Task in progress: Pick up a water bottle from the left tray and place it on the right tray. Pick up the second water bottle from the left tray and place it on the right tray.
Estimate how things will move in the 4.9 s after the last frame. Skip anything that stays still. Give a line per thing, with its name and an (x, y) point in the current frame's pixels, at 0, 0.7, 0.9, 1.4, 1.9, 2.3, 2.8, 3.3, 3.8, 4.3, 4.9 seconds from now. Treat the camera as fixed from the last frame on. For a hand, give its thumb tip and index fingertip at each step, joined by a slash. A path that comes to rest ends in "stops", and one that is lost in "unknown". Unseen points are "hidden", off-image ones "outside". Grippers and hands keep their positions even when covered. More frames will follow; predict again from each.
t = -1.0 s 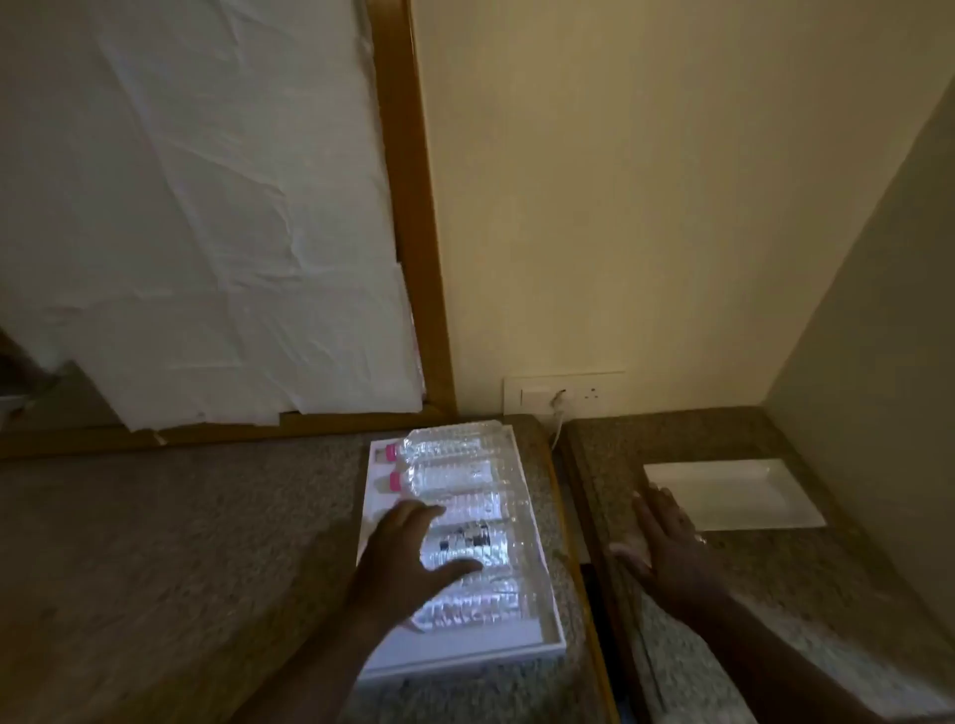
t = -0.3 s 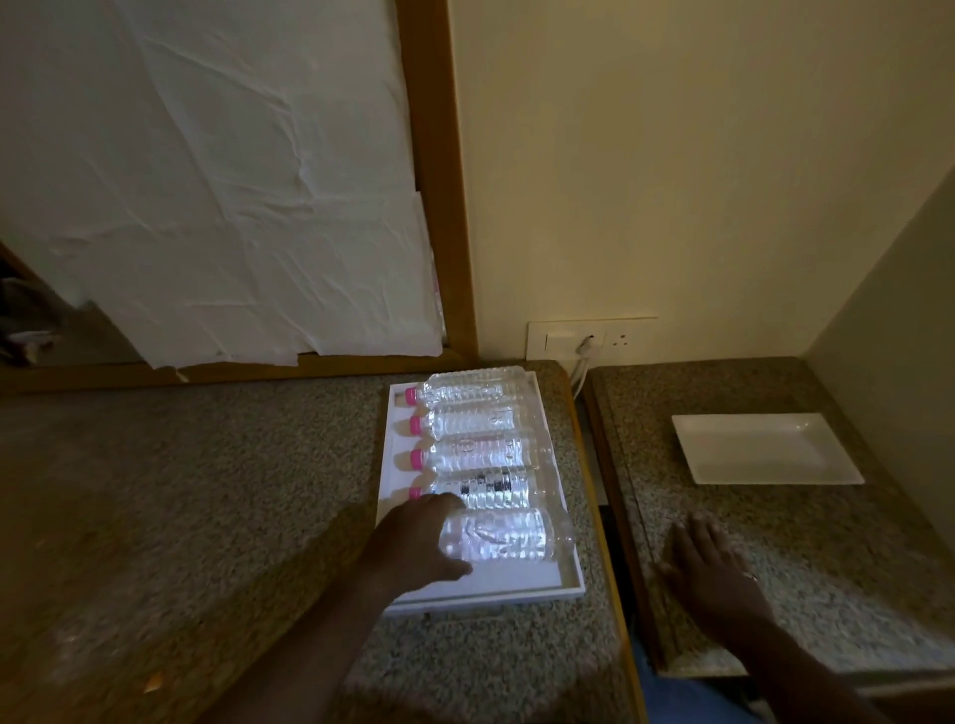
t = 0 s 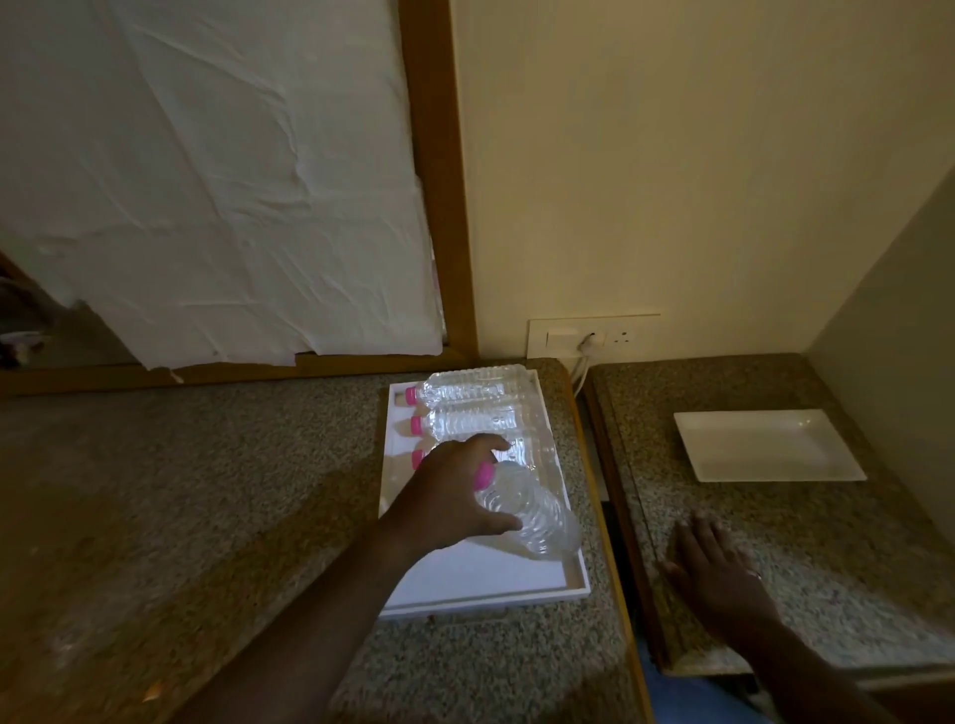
clear water bottle with pink cap: (524, 509) (641, 421) (740, 385) (831, 392) (843, 403) stops
clear water bottle with pink cap: (473, 486) (473, 486) (473, 486) (473, 486) (473, 486) (473, 486) (473, 486) (487, 500) (504, 495) (515, 487) (631, 437)
left hand: (527, 529)/(510, 444) (689, 427)/(644, 377) (791, 389)/(739, 344) (880, 404)/(832, 361) (896, 422)/(841, 372) (829, 436)/(764, 374) (617, 454)/(581, 417) (480, 533)/(455, 477) (486, 520)/(476, 454) (540, 497)/(493, 442) (670, 443)/(630, 391)
right hand: (664, 561)/(685, 517) (716, 541)/(732, 519) (772, 538)/(779, 518) (817, 539)/(825, 511) (820, 536)/(829, 507) (818, 537)/(835, 514) (688, 539)/(695, 522) (671, 545)/(684, 517) (668, 540)/(684, 516) (667, 543)/(682, 523) (715, 557)/(724, 537)

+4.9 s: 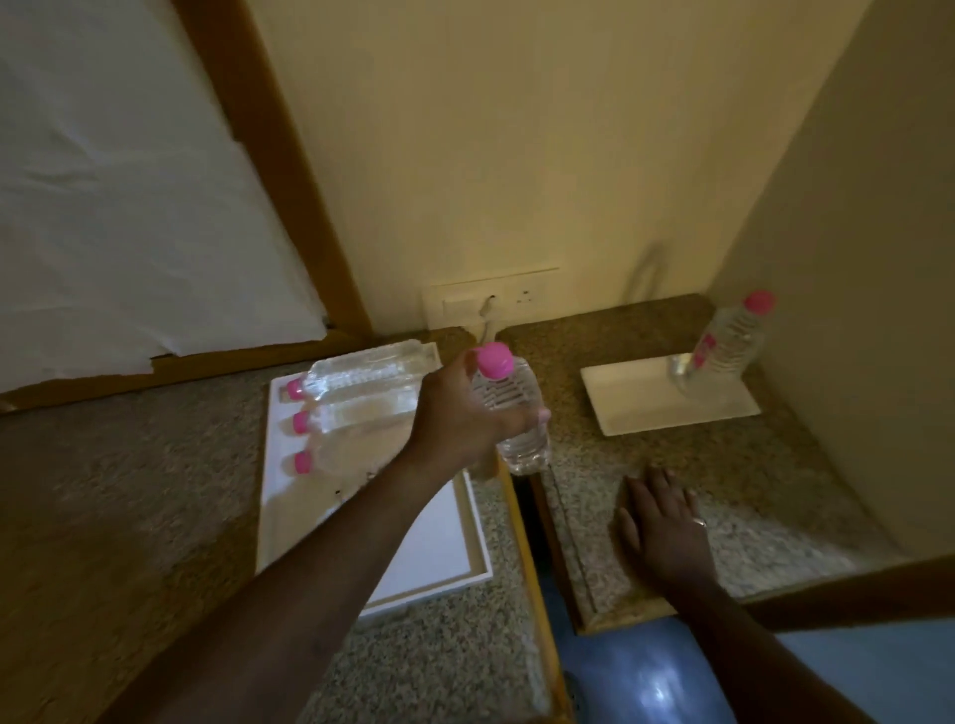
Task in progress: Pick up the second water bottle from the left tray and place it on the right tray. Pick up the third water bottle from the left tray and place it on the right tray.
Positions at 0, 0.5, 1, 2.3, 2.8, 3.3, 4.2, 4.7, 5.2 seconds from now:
clear water bottle with pink cap: (512, 411) (670, 357) (675, 354) stops
clear water bottle with pink cap: (363, 446) (363, 446) (363, 446) (380, 444) (374, 432) (411, 409) (617, 345) (642, 352) (642, 357)
left hand: (548, 414)/(508, 360) (718, 369)/(702, 324) (723, 366)/(695, 316) (365, 478)/(349, 424) (362, 459)/(348, 391) (434, 424)/(399, 366) (636, 361)/(613, 310) (666, 370)/(643, 321) (645, 385)/(608, 331)
right hand: (623, 512)/(635, 489) (689, 485)/(701, 461) (692, 484)/(703, 461) (573, 518)/(582, 488) (567, 518)/(579, 483) (568, 513)/(579, 488) (622, 492)/(637, 467) (618, 497)/(641, 459) (618, 495)/(643, 452)

